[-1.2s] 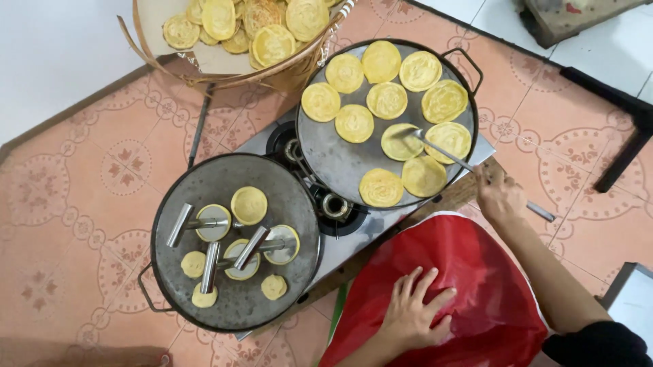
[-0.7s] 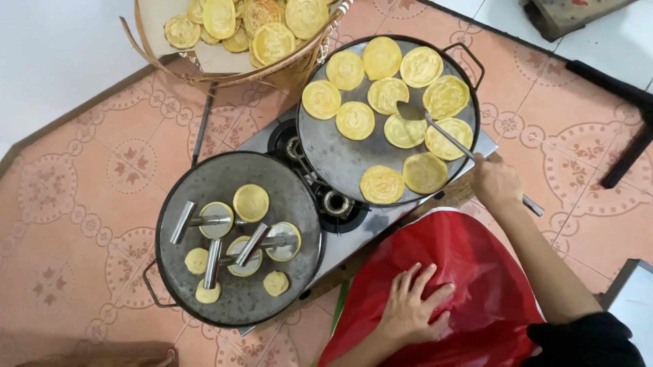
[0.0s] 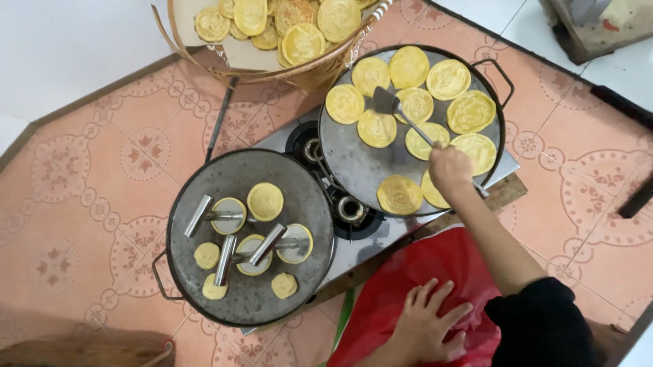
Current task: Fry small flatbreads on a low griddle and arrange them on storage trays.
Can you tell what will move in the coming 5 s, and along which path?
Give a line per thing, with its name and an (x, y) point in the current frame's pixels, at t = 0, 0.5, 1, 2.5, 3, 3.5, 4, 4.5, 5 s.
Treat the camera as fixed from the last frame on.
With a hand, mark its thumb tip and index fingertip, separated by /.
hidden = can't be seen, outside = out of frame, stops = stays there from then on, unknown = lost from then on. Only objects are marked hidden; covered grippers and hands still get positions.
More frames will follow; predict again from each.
long metal spatula: (423, 136) (417, 133) (405, 124) (415, 42) (436, 94) (473, 96) (442, 107) (445, 108) (422, 123)
round yellow flatbread: (408, 67) (408, 67) (408, 67) (408, 67) (381, 68) (358, 83) (358, 83) (358, 83) (346, 89)
round yellow flatbread: (448, 80) (448, 80) (448, 80) (448, 80) (448, 80) (417, 65) (394, 64) (358, 90) (354, 93)
left hand: (463, 335)/(470, 305) (462, 327)/(465, 303) (459, 319)/(463, 299) (451, 302)/(456, 293) (447, 309)/(458, 298) (449, 314)/(456, 298) (453, 315)/(458, 299) (450, 311)/(456, 297) (453, 308)/(458, 294)
right hand: (440, 155)/(444, 155) (435, 147)/(442, 151) (416, 147)/(418, 134) (447, 52)/(446, 53) (449, 110)/(451, 110) (492, 121)/(495, 123) (449, 119)/(456, 121) (457, 122)/(460, 123) (441, 135)/(438, 128)

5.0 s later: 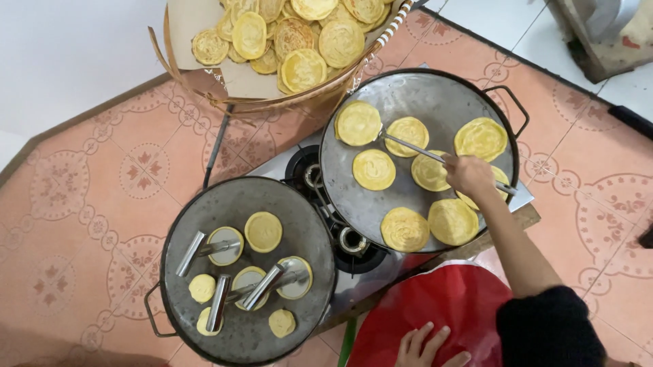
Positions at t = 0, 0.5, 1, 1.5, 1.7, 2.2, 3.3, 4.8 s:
long metal spatula: (431, 155) (438, 183) (447, 102) (459, 168) (478, 162) (456, 177) (428, 195) (495, 200)
round yellow flatbread: (352, 124) (346, 164) (346, 87) hidden hidden hidden hidden hidden
round yellow flatbread: (359, 122) (356, 153) (360, 72) hidden hidden hidden hidden hidden
round yellow flatbread: (406, 137) (406, 137) (406, 137) (398, 139) (394, 122) (369, 149) (358, 156) hidden
round yellow flatbread: (373, 169) (373, 169) (373, 169) (373, 169) (373, 169) (373, 169) (372, 148) hidden
left hand: (464, 361)/(469, 346) (469, 363)/(476, 344) outside/(468, 352) outside/(469, 353) outside/(472, 354) outside/(473, 356) outside/(480, 351) outside/(487, 348)
right hand: (451, 170)/(447, 161) (461, 197)/(458, 191) (489, 141)/(484, 144) (474, 173)/(477, 171) (497, 178)/(504, 180) (476, 188)/(468, 175) (449, 211)/(446, 202) (501, 206)/(507, 201)

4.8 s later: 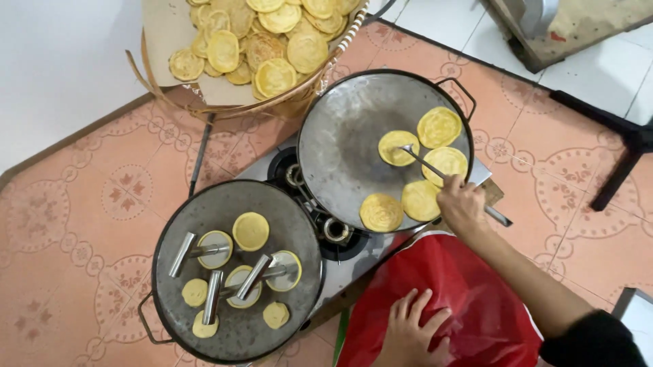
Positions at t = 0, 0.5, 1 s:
long metal spatula: (449, 180) (456, 119) (475, 168)
round yellow flatbread: (398, 148) (415, 95) (417, 97)
right hand: (454, 186)/(459, 180) (463, 130)/(467, 132) (487, 174)/(492, 177)

